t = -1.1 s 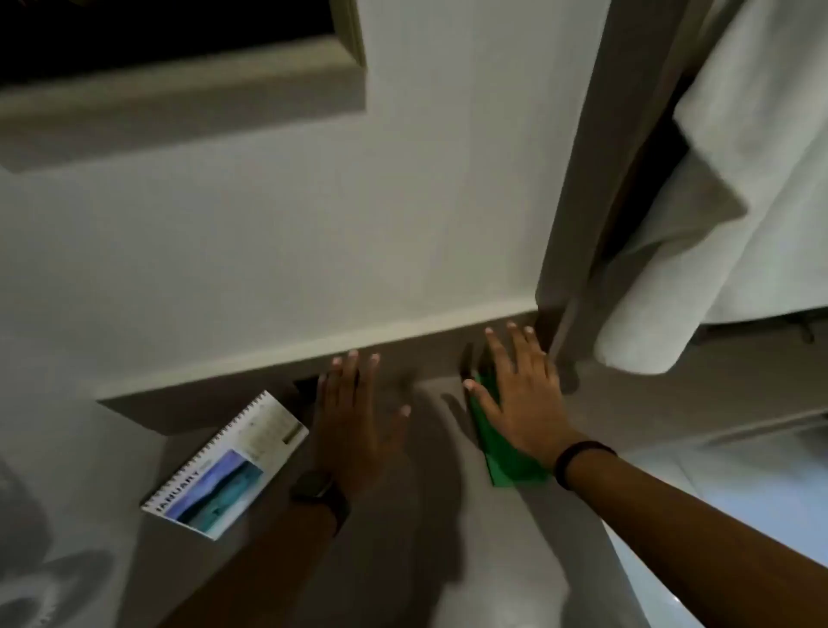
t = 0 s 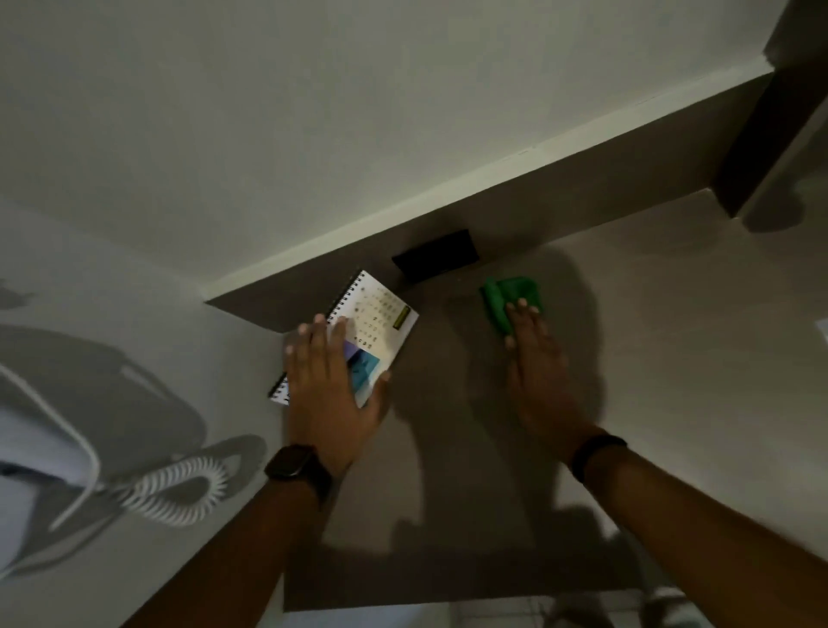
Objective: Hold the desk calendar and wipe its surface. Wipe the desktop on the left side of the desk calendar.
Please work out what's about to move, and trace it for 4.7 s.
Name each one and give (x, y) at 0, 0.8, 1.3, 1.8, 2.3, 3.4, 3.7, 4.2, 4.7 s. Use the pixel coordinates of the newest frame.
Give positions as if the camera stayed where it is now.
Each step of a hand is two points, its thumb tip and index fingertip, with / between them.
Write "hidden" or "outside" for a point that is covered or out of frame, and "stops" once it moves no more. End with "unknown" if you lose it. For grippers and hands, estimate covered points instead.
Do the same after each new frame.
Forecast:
green cloth: (516, 317) (371, 314) (366, 331) (382, 324) (373, 312) (605, 323) (659, 286) (670, 283) (683, 289)
spiral-bound desk calendar: (352, 343) (347, 345) (347, 342) (345, 342) (343, 345) (340, 360) stops
left hand: (385, 371)/(337, 319) (344, 366)/(308, 322) (340, 367)/(308, 324) (340, 368)/(304, 326) (340, 368)/(305, 324) (507, 323)/(472, 272) (607, 304)/(571, 263) (606, 305)/(561, 265) (425, 178)/(335, 135)
right hand: (512, 341)/(513, 306) (342, 336)/(362, 299) (340, 360)/(360, 320) (360, 339)/(383, 303) (343, 330)/(362, 292) (611, 320)/(604, 253) (654, 294)/(653, 246) (631, 296)/(646, 248) (631, 225)/(624, 158)

